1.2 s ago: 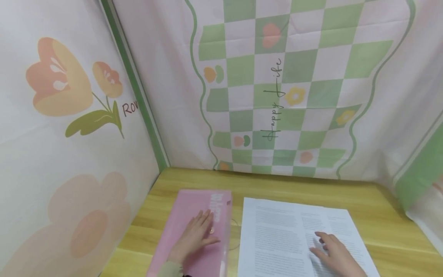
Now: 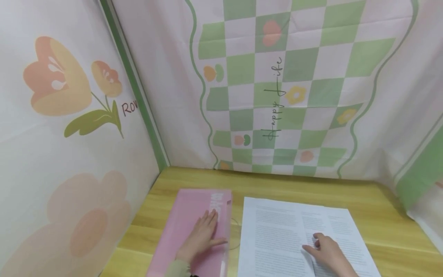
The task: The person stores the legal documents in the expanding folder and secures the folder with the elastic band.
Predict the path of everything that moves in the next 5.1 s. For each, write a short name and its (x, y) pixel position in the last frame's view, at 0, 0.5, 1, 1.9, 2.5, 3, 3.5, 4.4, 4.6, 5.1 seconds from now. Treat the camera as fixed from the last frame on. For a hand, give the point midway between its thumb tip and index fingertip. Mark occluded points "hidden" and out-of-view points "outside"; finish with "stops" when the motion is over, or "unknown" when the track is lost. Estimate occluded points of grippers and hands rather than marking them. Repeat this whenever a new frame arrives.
right hand: (319, 241) (317, 242) (313, 240) (311, 245) (309, 248) (306, 247) (308, 247) (309, 248) (310, 246) (313, 241)

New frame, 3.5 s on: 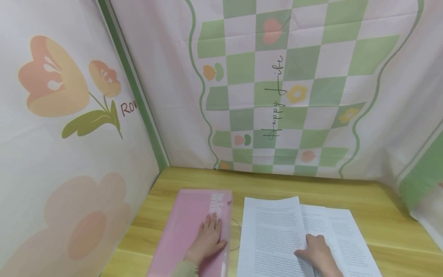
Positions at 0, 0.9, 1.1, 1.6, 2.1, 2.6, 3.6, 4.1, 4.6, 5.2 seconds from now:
left hand: (233, 231) (232, 228) (232, 227) (232, 227) (231, 226) (236, 224) (235, 224) (228, 219) (228, 219) (225, 217)
right hand: (309, 249) (310, 249) (311, 247) (315, 242) (315, 241) (316, 242) (316, 242) (316, 239) (318, 236) (318, 232)

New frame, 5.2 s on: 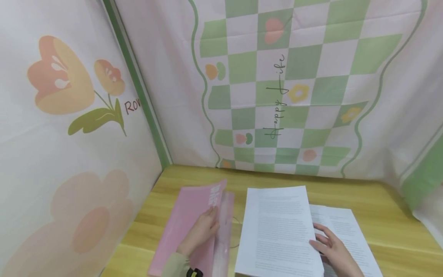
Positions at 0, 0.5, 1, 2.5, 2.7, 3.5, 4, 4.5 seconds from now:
stack of printed documents: (278, 230) (272, 227) (264, 224) (248, 222) (246, 223) (240, 223) stops
left hand: (226, 215) (226, 211) (226, 209) stops
right hand: (319, 231) (313, 227) (306, 223) (285, 217) (283, 217) (276, 217) stops

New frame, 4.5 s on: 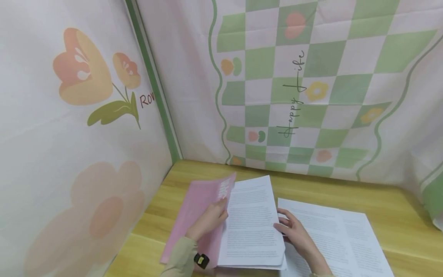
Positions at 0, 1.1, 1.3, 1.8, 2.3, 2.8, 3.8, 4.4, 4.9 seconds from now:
stack of printed documents: (246, 220) (240, 219) (240, 219) (239, 220) (238, 219) (237, 220) (236, 223) (235, 222) (231, 220)
right hand: (284, 216) (274, 216) (275, 216) (274, 216) (273, 215) (272, 216) (269, 219) (270, 222) (265, 220)

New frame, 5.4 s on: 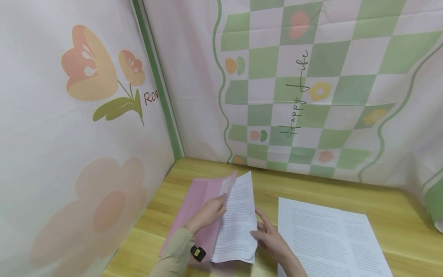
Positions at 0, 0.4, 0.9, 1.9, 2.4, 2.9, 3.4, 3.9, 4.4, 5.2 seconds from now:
stack of printed documents: (229, 218) (228, 218) (230, 217) (230, 219) (230, 215) (229, 215) (224, 216) (223, 219) (223, 218) (218, 216)
right hand: (262, 219) (260, 219) (263, 218) (258, 224) (257, 225) (256, 226) (249, 224) (247, 221) (253, 220) (245, 217)

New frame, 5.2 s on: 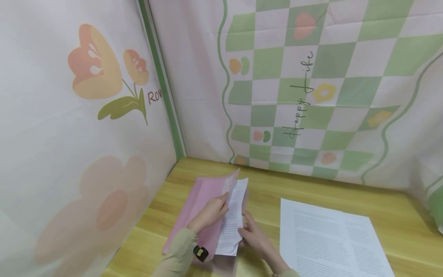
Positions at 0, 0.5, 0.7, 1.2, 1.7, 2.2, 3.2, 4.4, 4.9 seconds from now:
right hand: (247, 218) (245, 218) (245, 218) (244, 217) (244, 220) (242, 221) (235, 222) (250, 228) (282, 228)

